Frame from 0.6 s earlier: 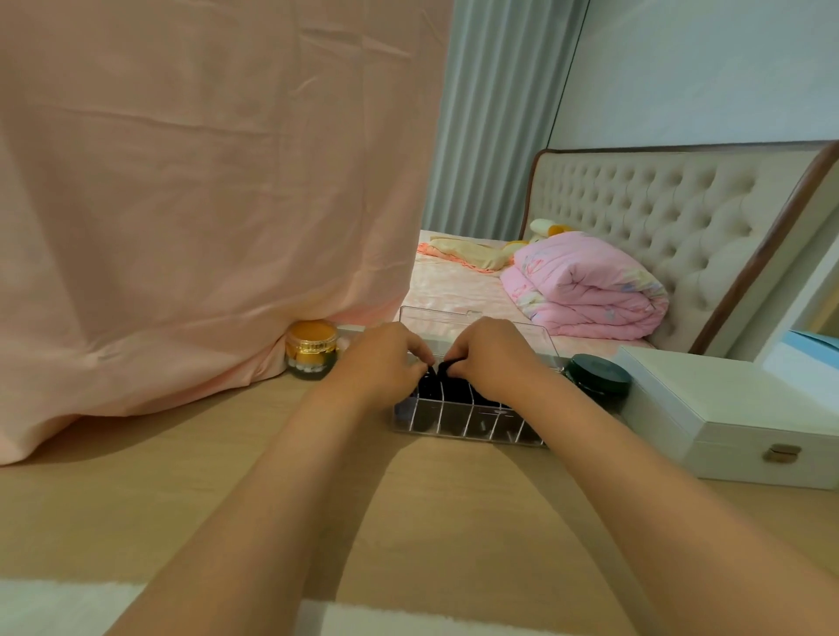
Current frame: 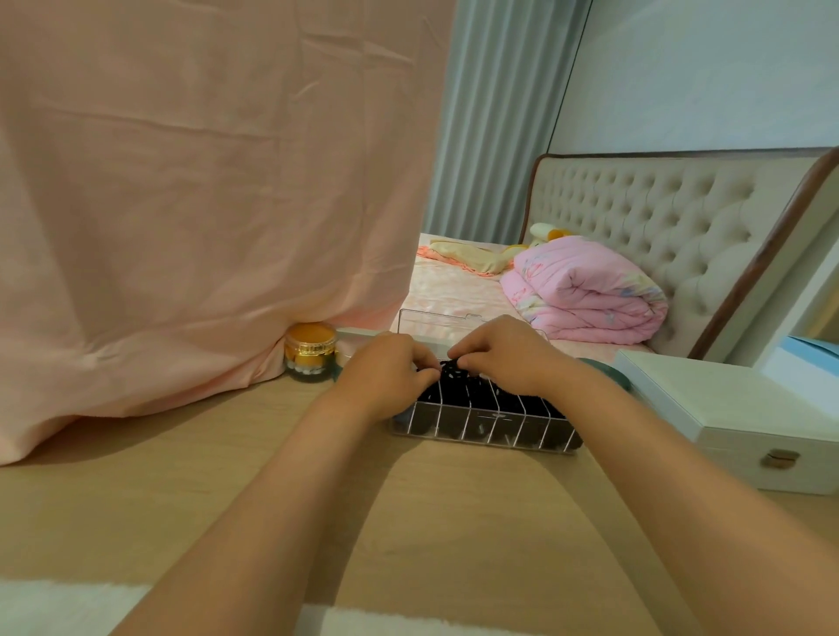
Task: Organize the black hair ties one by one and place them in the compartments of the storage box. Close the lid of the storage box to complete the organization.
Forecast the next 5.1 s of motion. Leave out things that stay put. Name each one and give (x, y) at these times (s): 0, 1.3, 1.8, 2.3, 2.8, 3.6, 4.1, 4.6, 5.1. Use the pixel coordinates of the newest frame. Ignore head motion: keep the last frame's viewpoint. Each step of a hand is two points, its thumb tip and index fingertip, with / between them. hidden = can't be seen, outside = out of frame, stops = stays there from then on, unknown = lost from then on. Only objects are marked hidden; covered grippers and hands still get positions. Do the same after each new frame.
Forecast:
clear plastic storage box with hinged lid: (482, 412) (482, 412) (482, 412) (482, 412) (482, 412) (487, 404) (502, 399) (524, 403) (518, 403)
left hand: (436, 365)/(443, 365) (419, 352)/(438, 355) (451, 371)/(459, 361) (426, 356)/(450, 340) (433, 355)/(451, 350) (435, 346)/(419, 317) (442, 303)/(436, 254) (445, 391)/(466, 365) (447, 416)/(462, 369)
right hand: (458, 363)/(447, 350) (457, 395)/(455, 417) (487, 389)/(457, 382) (454, 390)/(476, 423) (468, 385)/(443, 383) (550, 348)/(545, 316) (559, 325)/(559, 317) (554, 407)/(549, 369) (546, 418)/(544, 369)

